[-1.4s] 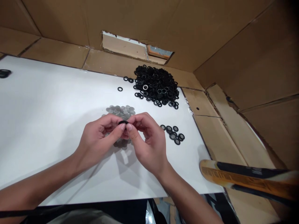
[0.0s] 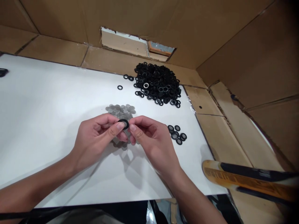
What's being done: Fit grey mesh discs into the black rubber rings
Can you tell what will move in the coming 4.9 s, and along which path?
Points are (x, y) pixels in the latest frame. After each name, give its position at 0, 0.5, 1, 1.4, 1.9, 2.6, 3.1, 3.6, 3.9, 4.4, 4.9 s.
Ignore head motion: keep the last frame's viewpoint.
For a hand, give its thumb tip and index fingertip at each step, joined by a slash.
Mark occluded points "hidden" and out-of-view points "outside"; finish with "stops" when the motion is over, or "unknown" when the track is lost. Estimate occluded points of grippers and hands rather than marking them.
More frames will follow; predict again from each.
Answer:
left hand: (125, 122)/(123, 131) (125, 123)/(121, 134) (126, 122)/(122, 134) (126, 124)/(126, 127) (126, 126)/(126, 128) (124, 126)/(125, 130) (124, 123)/(126, 128) (126, 125)/(125, 131) (128, 125)/(125, 127) (129, 128)/(125, 130) (131, 130)/(126, 131)
right hand: (126, 123)/(128, 129) (126, 125)/(128, 132) (124, 128)/(128, 136) (126, 125)/(128, 128) (126, 125)/(129, 132) (127, 127)/(128, 131) (130, 121)/(133, 129) (131, 121)/(133, 128) (127, 124)/(129, 128) (126, 127)/(129, 132) (128, 128)/(129, 132)

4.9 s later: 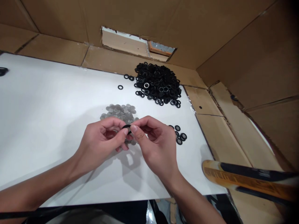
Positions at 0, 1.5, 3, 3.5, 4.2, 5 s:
black rubber ring with mesh insert: (127, 129) hidden (169, 126) stops
left hand: (132, 130)/(127, 131) (120, 120)/(121, 118) (124, 118)/(120, 125) (119, 115)/(115, 123) (123, 119)/(122, 124) (128, 121)/(125, 124)
right hand: (129, 128)/(130, 132) (156, 101)/(160, 97) (129, 197)/(122, 179) (136, 129)/(133, 132) (122, 118)/(127, 118) (123, 121)/(129, 119)

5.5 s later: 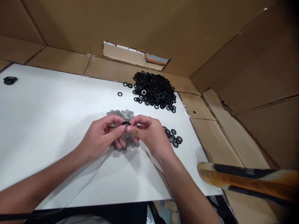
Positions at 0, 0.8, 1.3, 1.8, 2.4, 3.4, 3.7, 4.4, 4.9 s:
black rubber ring: (126, 124) (123, 124) (123, 123) (123, 127) (122, 122) (123, 126) (124, 127) (121, 122) (123, 127)
grey mesh disc: (127, 126) (124, 125) (123, 124) hidden hidden (125, 127) (125, 128) (121, 123) hidden
left hand: (130, 125)/(125, 127) (128, 125)/(126, 128) (126, 122)/(126, 128) (127, 126)/(126, 130) (123, 121)/(121, 125) (126, 126)/(126, 132) (124, 126)/(126, 132) (122, 121)/(122, 125) (126, 127)/(126, 132)
right hand: (121, 130)/(130, 127) (126, 122)/(128, 129) (126, 121)/(128, 128) (125, 123)/(128, 129) (122, 123)/(125, 127) (126, 124)/(130, 134) (128, 125)/(130, 134) (122, 123)/(125, 127) (126, 123)/(126, 131)

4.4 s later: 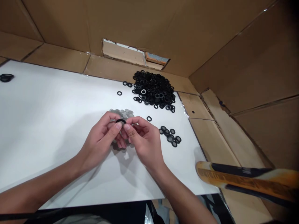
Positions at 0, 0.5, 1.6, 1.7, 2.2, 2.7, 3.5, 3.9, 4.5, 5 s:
black rubber ring: (121, 122) (123, 127) (122, 125) (121, 125) (121, 127) stops
left hand: (123, 121)/(123, 125) (127, 127)/(126, 132) (126, 126)/(124, 129) (126, 126)/(126, 132) (123, 125)/(123, 132) (124, 125)/(122, 129) (123, 127)/(122, 133) (124, 128)/(124, 134) (125, 129)/(124, 134) (125, 126)/(123, 132)
right hand: (122, 123)/(126, 127) (126, 123)/(127, 131) (124, 124)/(126, 132) (124, 124)/(126, 132) (126, 125)/(126, 134) (125, 125)/(125, 132) (123, 131)/(125, 134) (123, 130)/(126, 135) (122, 129)/(126, 134) (123, 127)/(125, 134)

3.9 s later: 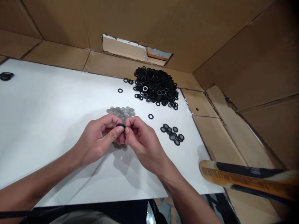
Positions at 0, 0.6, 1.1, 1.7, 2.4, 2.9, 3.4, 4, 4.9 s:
right hand: (123, 128)/(126, 133) (123, 127)/(127, 133) (123, 125)/(125, 132) (125, 123)/(126, 130) (124, 125)/(126, 131) (124, 124)/(127, 131) (125, 125)/(128, 130) (127, 123)/(127, 129) (127, 123)/(128, 128)

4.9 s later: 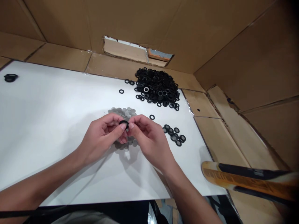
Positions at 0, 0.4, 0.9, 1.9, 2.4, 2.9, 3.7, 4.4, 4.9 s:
left hand: (128, 124)/(126, 128) (127, 124)/(127, 129) (126, 123)/(126, 129) (128, 125)/(127, 124) (128, 122)/(126, 122) (122, 124)/(126, 121) (125, 123)/(125, 121) (127, 122)/(125, 121) (127, 122)/(125, 125)
right hand: (129, 123)/(129, 129) (126, 126)/(129, 130) (126, 125)/(127, 131) (128, 122)/(130, 125) (129, 122)/(131, 124) (125, 126)/(129, 126) (129, 127)/(135, 123) (128, 126)/(133, 118) (125, 125)/(128, 125)

